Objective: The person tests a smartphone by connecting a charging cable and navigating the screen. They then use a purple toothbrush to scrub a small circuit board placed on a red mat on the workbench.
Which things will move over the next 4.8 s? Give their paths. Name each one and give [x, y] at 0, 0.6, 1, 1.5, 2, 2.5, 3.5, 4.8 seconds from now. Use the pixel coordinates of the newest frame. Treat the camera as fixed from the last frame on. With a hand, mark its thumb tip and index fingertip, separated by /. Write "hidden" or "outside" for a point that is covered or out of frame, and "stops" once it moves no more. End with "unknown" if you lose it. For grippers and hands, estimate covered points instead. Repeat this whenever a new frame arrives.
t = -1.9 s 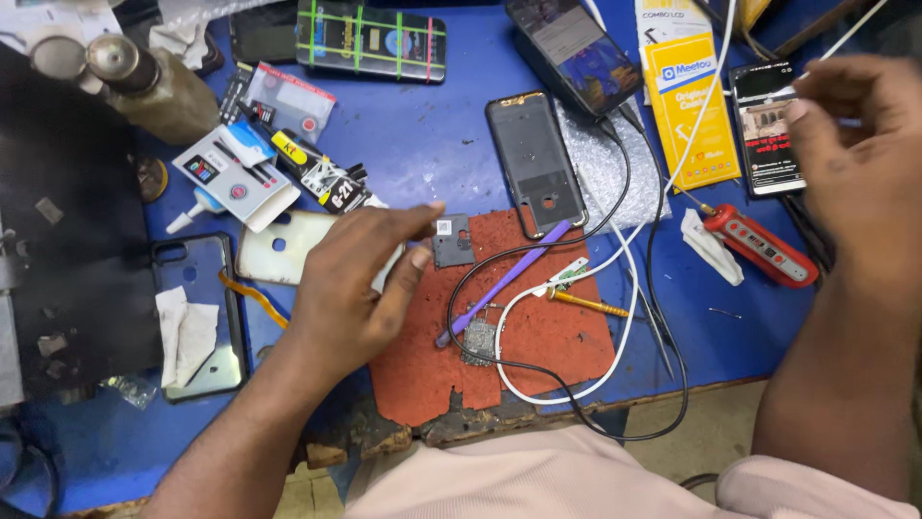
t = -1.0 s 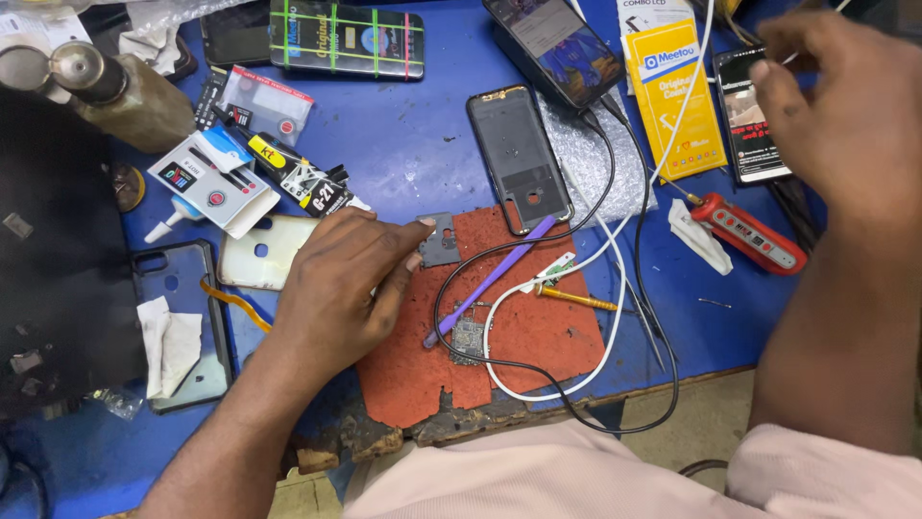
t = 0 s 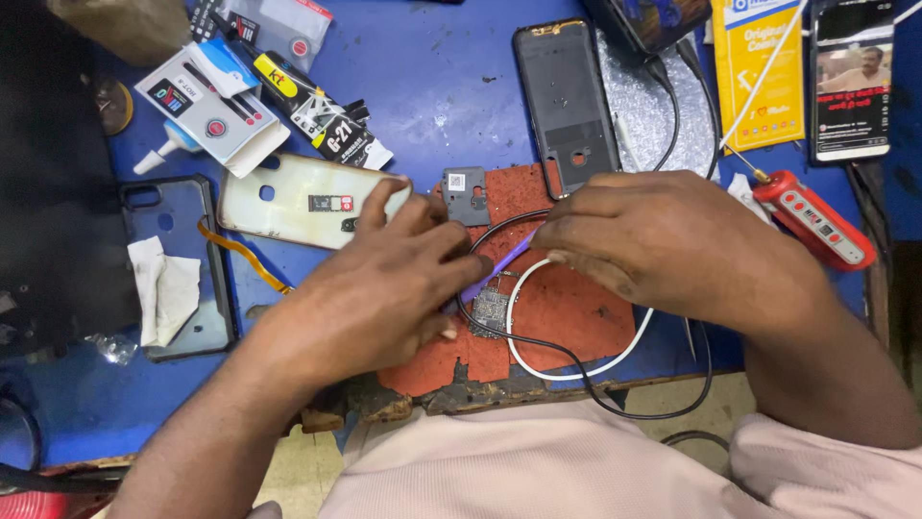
purple toothbrush: [500, 265] [567, 265] [582, 269] [534, 274] [512, 233] [476, 219] [443, 247] [283, 371]
black cable: [562, 350] [577, 330] [579, 330] [681, 313] [705, 392] [687, 378] stops
white charging cable: [576, 376] [595, 412] [595, 412] [595, 412] [595, 412] [601, 405] [652, 361] [652, 361]
small green charging board: [603, 243] [603, 243] [603, 243] [603, 243] [603, 243] [603, 243] [602, 265] hidden
left hand: [456, 325]/[486, 264] [480, 299]/[503, 263] [492, 281]/[500, 261] [443, 247]/[452, 233] [398, 203]/[406, 188] [374, 194]/[384, 184] [387, 198]/[390, 191] [385, 265]/[371, 241]
right hand: [570, 264]/[547, 238] [602, 288]/[604, 230] [591, 304]/[606, 268] [781, 333]/[732, 285] [779, 359]/[743, 308] [621, 308]/[581, 282] [613, 274]/[605, 255] [301, 16]/[335, 33]

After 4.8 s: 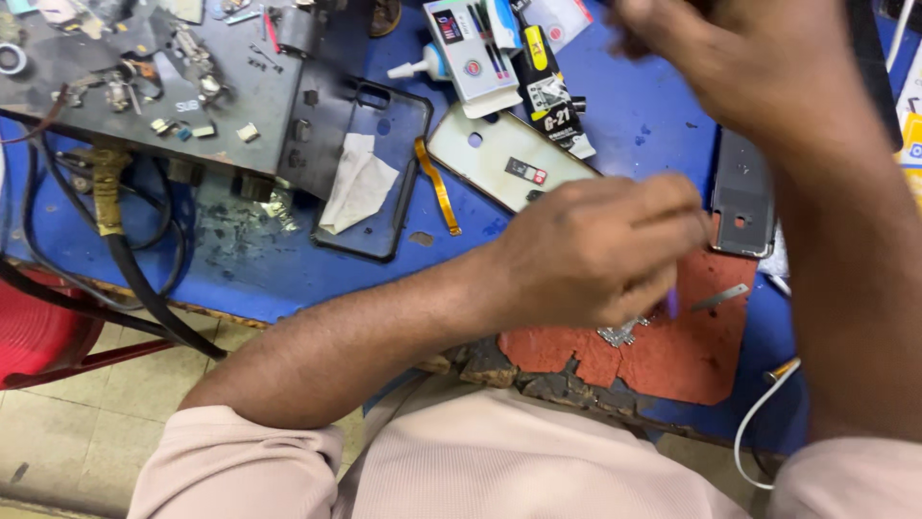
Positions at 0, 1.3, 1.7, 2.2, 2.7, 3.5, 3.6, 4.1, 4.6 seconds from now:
purple toothbrush: [673, 300] [650, 302] [632, 310] [622, 302] [645, 293] [634, 301] [643, 295] [652, 293] [619, 321]
small phone circuit board: [619, 332] [599, 328] [598, 331] [607, 318] [597, 323] stops
left hand: [672, 252]/[702, 228] [592, 324]/[622, 284] [584, 306]/[612, 283] [609, 344]/[623, 278] [588, 337]/[626, 281] [590, 340]/[631, 280] [590, 341]/[629, 282] [596, 333]/[631, 281] [594, 312]/[633, 278]
right hand: [665, 30]/[659, 52] [688, 305]/[685, 291] [685, 304]/[667, 291] [694, 311]/[664, 291] [687, 308]/[663, 287] [679, 321]/[659, 293] [680, 314]/[660, 288] [690, 314]/[665, 285] [690, 320]/[663, 292]

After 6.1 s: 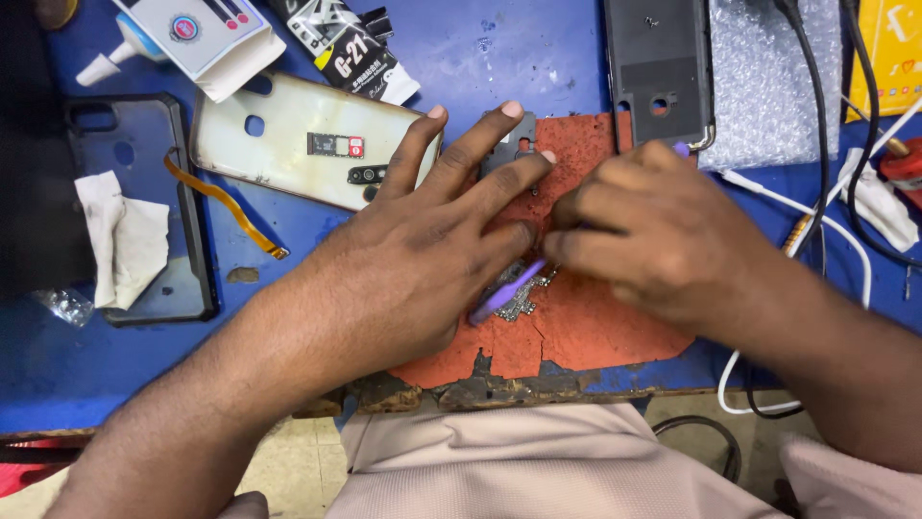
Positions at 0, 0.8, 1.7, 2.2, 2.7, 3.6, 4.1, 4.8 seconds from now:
purple toothbrush: [524, 277] [538, 251] [549, 246] [563, 237] [533, 278] [533, 288] [572, 241] [529, 286]
right hand: [609, 249]/[571, 231] [611, 238]/[570, 222] [614, 246]/[570, 218] [619, 244]/[583, 224] [623, 259]/[579, 236] [627, 261]/[581, 242] [630, 241]/[590, 226] [617, 253]/[575, 236]

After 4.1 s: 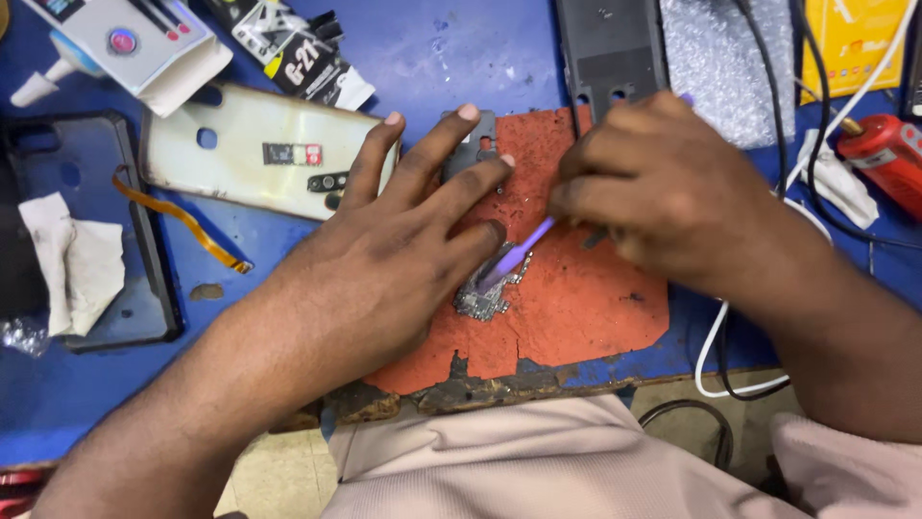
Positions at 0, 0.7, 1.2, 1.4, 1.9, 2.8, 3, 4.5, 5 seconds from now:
purple toothbrush: [534, 238] [496, 284] [521, 239] [510, 254] [495, 280] [613, 182] [551, 213] [529, 217] [548, 212]
small phone circuit board: [490, 288] [477, 297] [482, 295] [481, 297] [480, 305] [506, 251] [498, 259] [493, 253] [492, 253]
left hand: [450, 269]/[478, 237] [460, 273]/[477, 242] [454, 273]/[478, 238] [456, 271]/[480, 236] [462, 269]/[471, 238] [472, 303]/[466, 242] [457, 289]/[466, 230] [455, 292]/[461, 213] [456, 290]/[459, 215]
right hand: [592, 234]/[550, 222] [579, 247]/[536, 232] [568, 243]/[534, 220] [577, 246]/[535, 227] [574, 243]/[536, 230] [648, 167]/[653, 144] [626, 207]/[604, 190] [583, 243]/[561, 213] [589, 242]/[564, 211]

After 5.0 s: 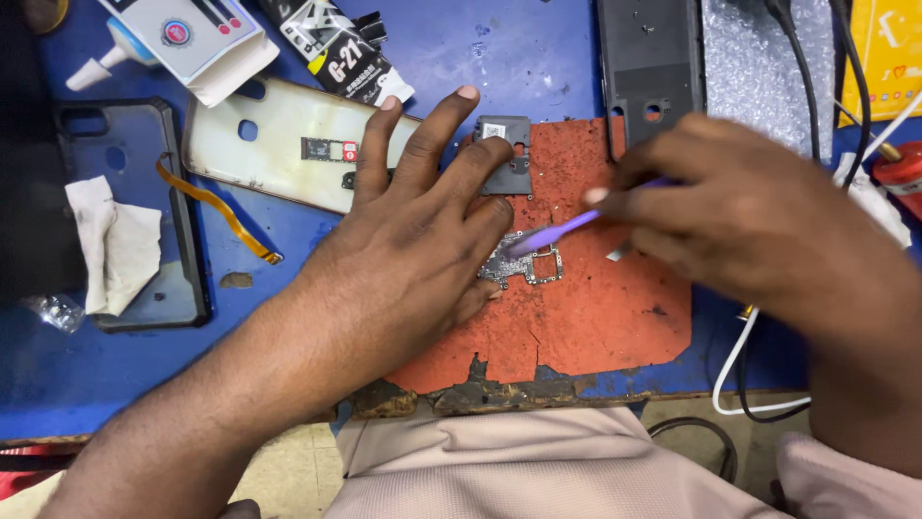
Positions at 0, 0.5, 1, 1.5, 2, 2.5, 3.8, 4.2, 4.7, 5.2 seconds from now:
purple toothbrush: [576, 222] [532, 244] [573, 239] [536, 257] [577, 250] [534, 259] [541, 246] [562, 236] [533, 250] [571, 236]
right hand: [615, 255]/[593, 222] [599, 256]/[571, 223] [616, 264]/[587, 238] [622, 272]/[605, 249] [633, 277]/[625, 256] [611, 271]/[579, 244] [626, 266]/[595, 239] [614, 262]/[595, 242] [604, 267]/[580, 238] [643, 249]/[612, 227]

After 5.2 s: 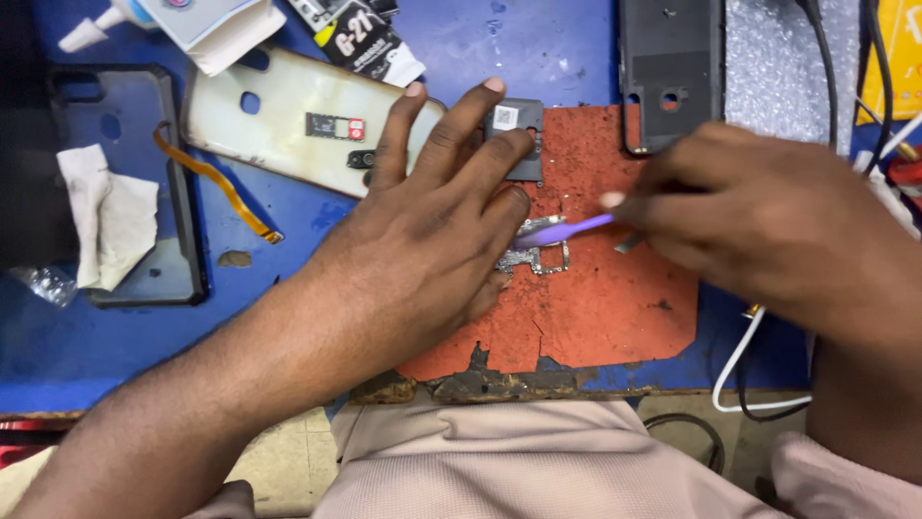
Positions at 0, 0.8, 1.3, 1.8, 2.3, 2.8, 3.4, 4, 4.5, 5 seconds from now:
purple toothbrush: [583, 225] [648, 177] [608, 220] [592, 233] [567, 243] [599, 214] [604, 218] [606, 218] [591, 226] [592, 229]
small phone circuit board: [530, 249] [536, 257] [540, 273] [542, 272] [547, 270] stops
left hand: [487, 278]/[502, 207] [502, 295]/[506, 215] [501, 267]/[516, 249] [494, 275]/[514, 260] [490, 273]/[512, 258] [494, 271]/[512, 250] [498, 272]/[519, 250] [488, 281]/[512, 255] stops
right hand: [658, 240]/[627, 217] [693, 172]/[701, 143] [649, 203]/[633, 195] [647, 219]/[625, 210] [630, 218]/[617, 213] [650, 210]/[629, 201] [642, 219]/[625, 210] [658, 215]/[656, 201] stops

